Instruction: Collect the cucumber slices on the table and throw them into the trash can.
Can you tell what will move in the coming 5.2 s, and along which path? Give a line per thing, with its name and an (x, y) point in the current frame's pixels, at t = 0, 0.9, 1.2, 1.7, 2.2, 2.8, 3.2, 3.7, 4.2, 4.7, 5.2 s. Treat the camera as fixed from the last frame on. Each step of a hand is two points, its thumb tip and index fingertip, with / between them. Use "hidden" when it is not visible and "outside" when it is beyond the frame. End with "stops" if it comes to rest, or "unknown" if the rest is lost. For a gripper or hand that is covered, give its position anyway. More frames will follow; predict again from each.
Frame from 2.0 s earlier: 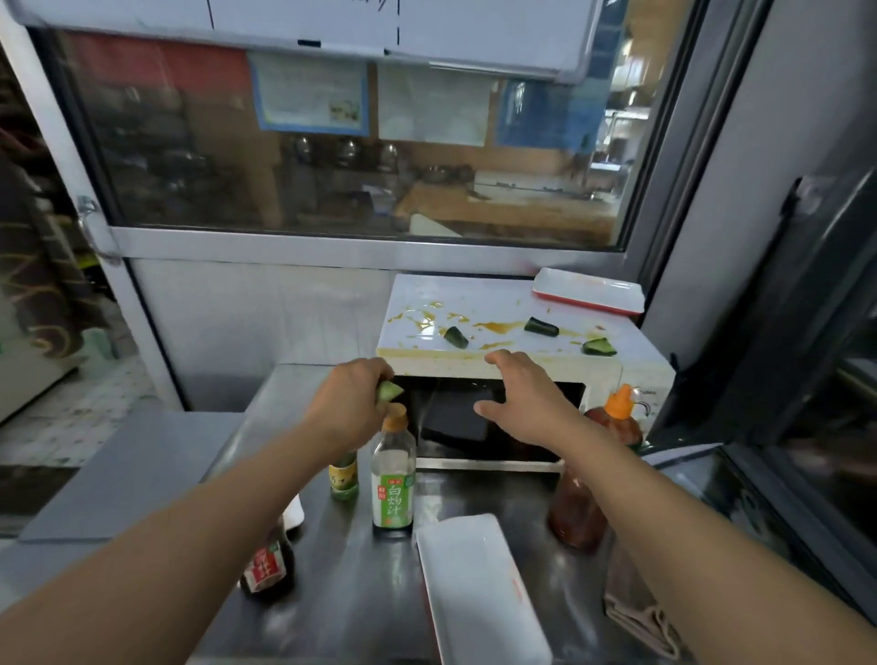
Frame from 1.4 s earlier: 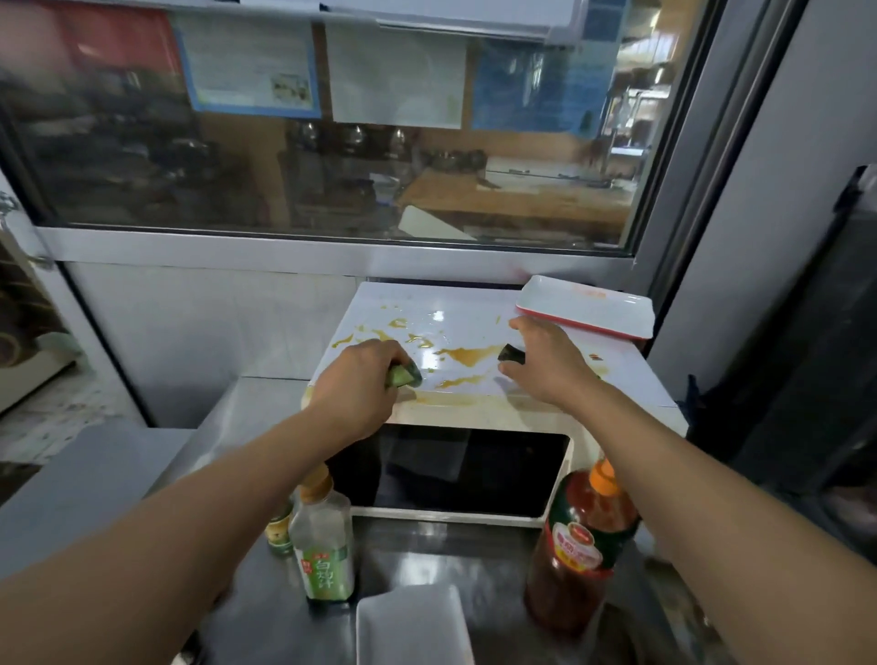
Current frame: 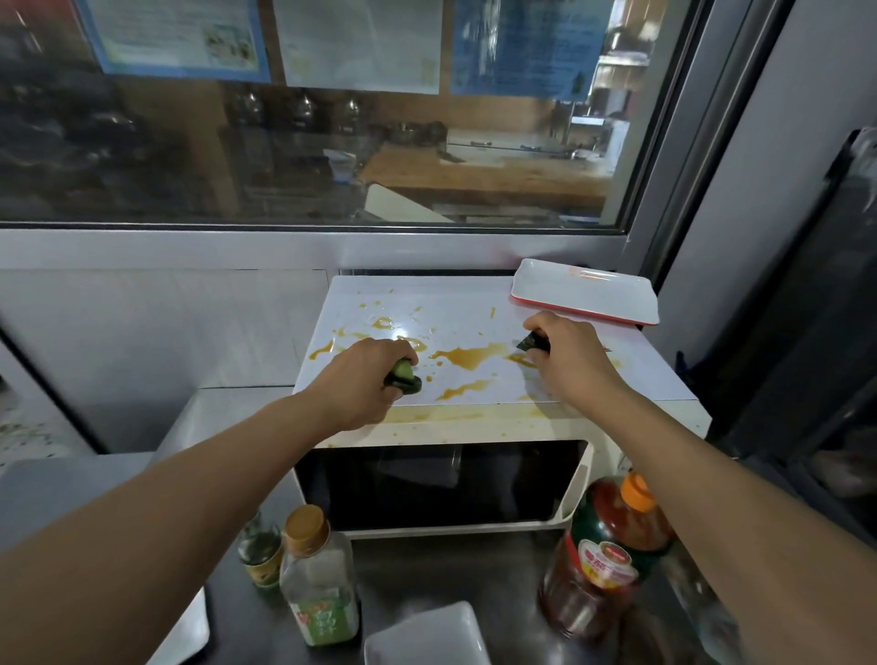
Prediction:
green cucumber pieces: (403, 376) (503, 366) (518, 369) (528, 374) (527, 372) (527, 387) (516, 473) outside hidden hidden hidden
dark green cucumber pieces: (533, 341) (605, 375) (603, 376) (601, 381) (612, 367) (633, 378) (690, 502) outside hidden hidden hidden
left hand: (399, 385)/(414, 359) (501, 373)/(508, 344) (516, 377)/(521, 350) (528, 379)/(531, 351) (531, 380)/(529, 358) (530, 399)/(535, 373) (517, 486)/(532, 465) outside unknown
right hand: (535, 345)/(528, 319) (606, 371)/(586, 347) (604, 378)/(587, 345) (602, 391)/(582, 350) (613, 371)/(597, 334) (628, 385)/(617, 338) (686, 515)/(679, 443) outside unknown

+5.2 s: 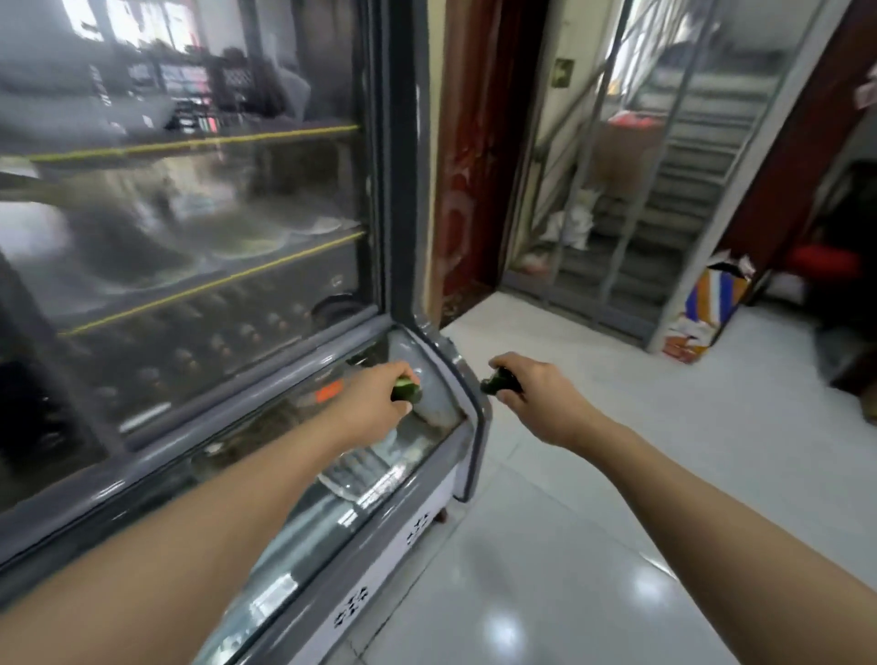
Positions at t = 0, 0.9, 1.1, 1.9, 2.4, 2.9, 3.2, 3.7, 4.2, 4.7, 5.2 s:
green cucumber pieces: (406, 391) (607, 285) (597, 269) (554, 217) (513, 221) (469, 232) (454, 231) (457, 242) (457, 275) (450, 327) (441, 353)
dark green cucumber pieces: (500, 381) (667, 291) (648, 272) (581, 211) (527, 210) (480, 221) (458, 220) (448, 231) (447, 264) (442, 318) (439, 347)
left hand: (407, 401)/(413, 387) (609, 288)/(611, 283) (599, 273)/(602, 269) (557, 218)/(555, 215) (513, 224)/(514, 219) (471, 232)/(469, 231) (456, 232)/(452, 231) (459, 241)/(453, 241) (459, 274)/(454, 275) (451, 325)/(448, 327) (443, 352)/(437, 355)
right hand: (499, 388)/(492, 366) (674, 287)/(666, 276) (653, 268)/(647, 259) (584, 209)/(577, 203) (530, 210)/(523, 208) (482, 220)/(476, 220) (459, 220)/(450, 220) (450, 231)/(442, 234) (449, 263)/(442, 267) (445, 317)/(437, 320) (441, 345)/(435, 348)

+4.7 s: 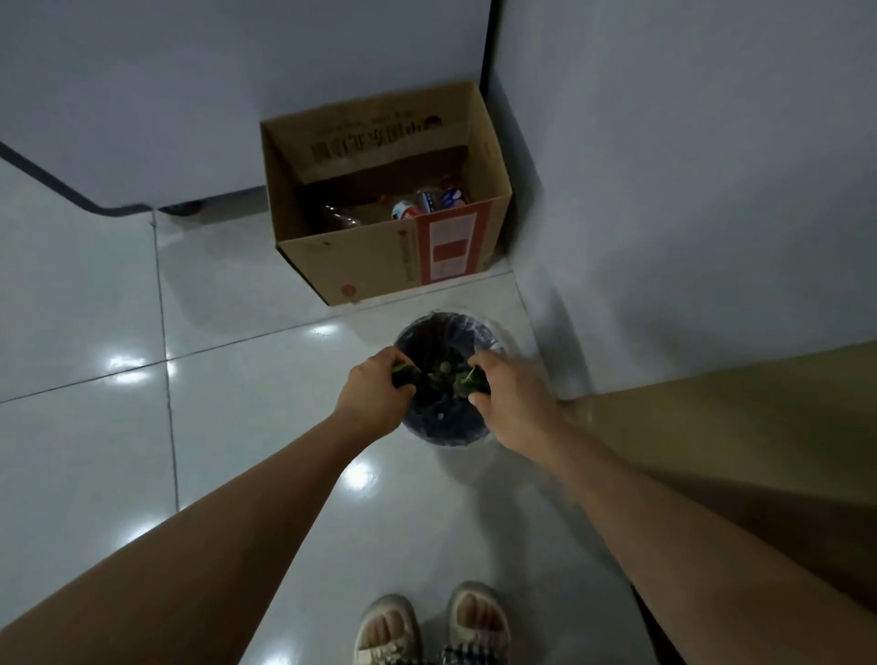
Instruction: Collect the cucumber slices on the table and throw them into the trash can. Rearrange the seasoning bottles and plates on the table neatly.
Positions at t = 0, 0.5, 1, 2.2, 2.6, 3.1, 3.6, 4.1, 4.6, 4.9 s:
dark green cucumber pieces: (471, 381) (453, 386) (449, 412) hidden hidden hidden hidden hidden hidden hidden
left hand: (409, 382)/(412, 366) (419, 376)/(420, 355) (416, 381)/(412, 330) unknown
right hand: (469, 390)/(470, 355) (453, 393)/(456, 371) (464, 402)/(461, 343) unknown

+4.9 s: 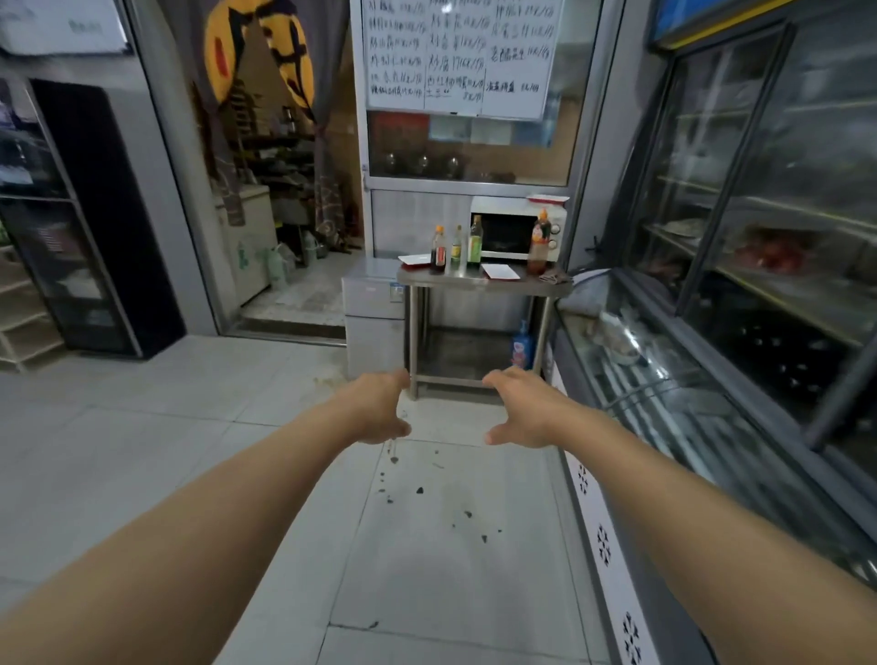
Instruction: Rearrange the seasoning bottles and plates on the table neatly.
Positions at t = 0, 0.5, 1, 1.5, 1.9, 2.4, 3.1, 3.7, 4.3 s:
left hand: (410, 424)/(407, 380) (434, 318)/(430, 298) (431, 270)/(431, 257) (451, 249)/(452, 237) (461, 243)/(460, 233) (461, 235)/(459, 227) (456, 229)/(454, 222) (445, 233)/(436, 221) (441, 248)/(435, 240)
right hand: (480, 435)/(484, 377) (473, 318)/(472, 287) (459, 276)/(464, 254) (472, 250)/(477, 233) (481, 242)/(485, 228) (480, 233)/(483, 220) (477, 227)/(481, 219) (476, 232)/(483, 222) (471, 238)/(476, 231)

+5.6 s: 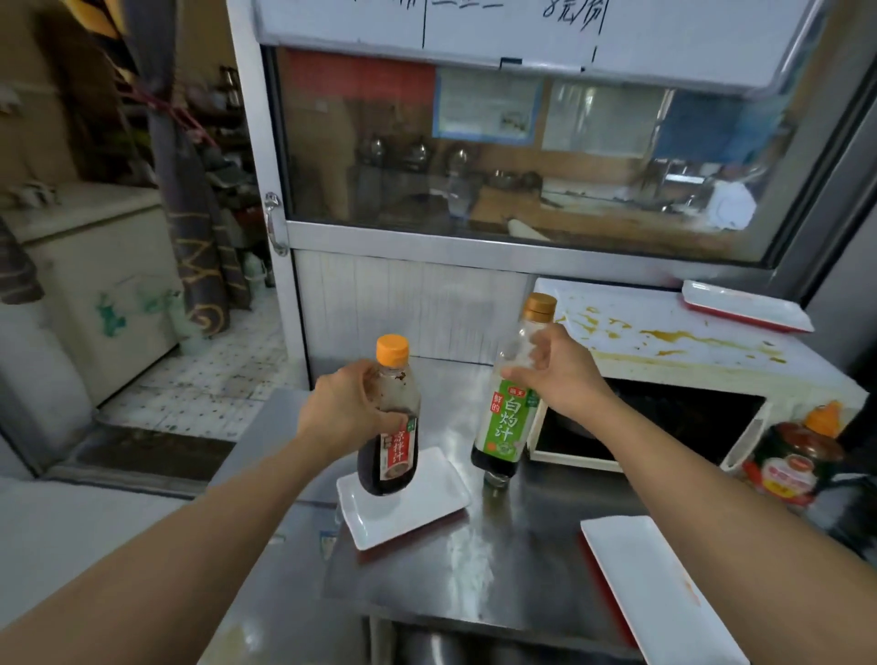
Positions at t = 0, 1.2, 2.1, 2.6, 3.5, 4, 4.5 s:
red-label sauce bottle with orange cap: (389, 425) (421, 318) (434, 324) (439, 324) (441, 326) (444, 326) (445, 313)
green-label sauce bottle with brown cap: (513, 395) (494, 318) (504, 333) (504, 334) (504, 332) stops
left hand: (403, 418)/(383, 374) (429, 322)/(423, 298) (439, 329)/(439, 308) (444, 330)/(446, 308) (446, 332)/(449, 311) (449, 332)/(451, 310) (451, 320)/(453, 299)
right hand: (499, 368)/(526, 335) (482, 299)/(505, 289) (499, 317)/(520, 315) (496, 325)/(518, 317) (512, 329)/(520, 310) (512, 325)/(520, 309) (508, 290)/(522, 289)

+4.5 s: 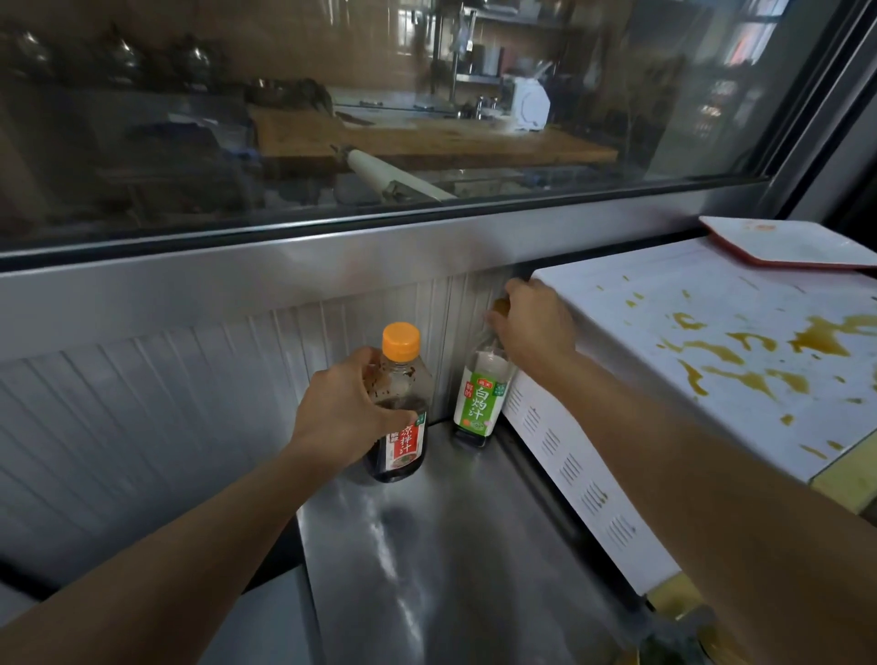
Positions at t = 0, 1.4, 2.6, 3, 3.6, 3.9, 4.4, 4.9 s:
red-label sauce bottle with orange cap: (399, 411) (409, 415) (436, 404) stops
left hand: (413, 418)/(390, 364) (421, 421)/(400, 371) (440, 414)/(415, 376) (428, 424)/(405, 407) (421, 446)/(399, 410) (421, 455)/(413, 407) (622, 600)/(586, 510) outside/(686, 612)
right hand: (488, 309)/(508, 297) (497, 321)/(495, 295) (529, 360)/(525, 315) (531, 389)/(527, 346) (541, 437)/(530, 379) (584, 479)/(565, 393) (845, 592)/(862, 458) outside

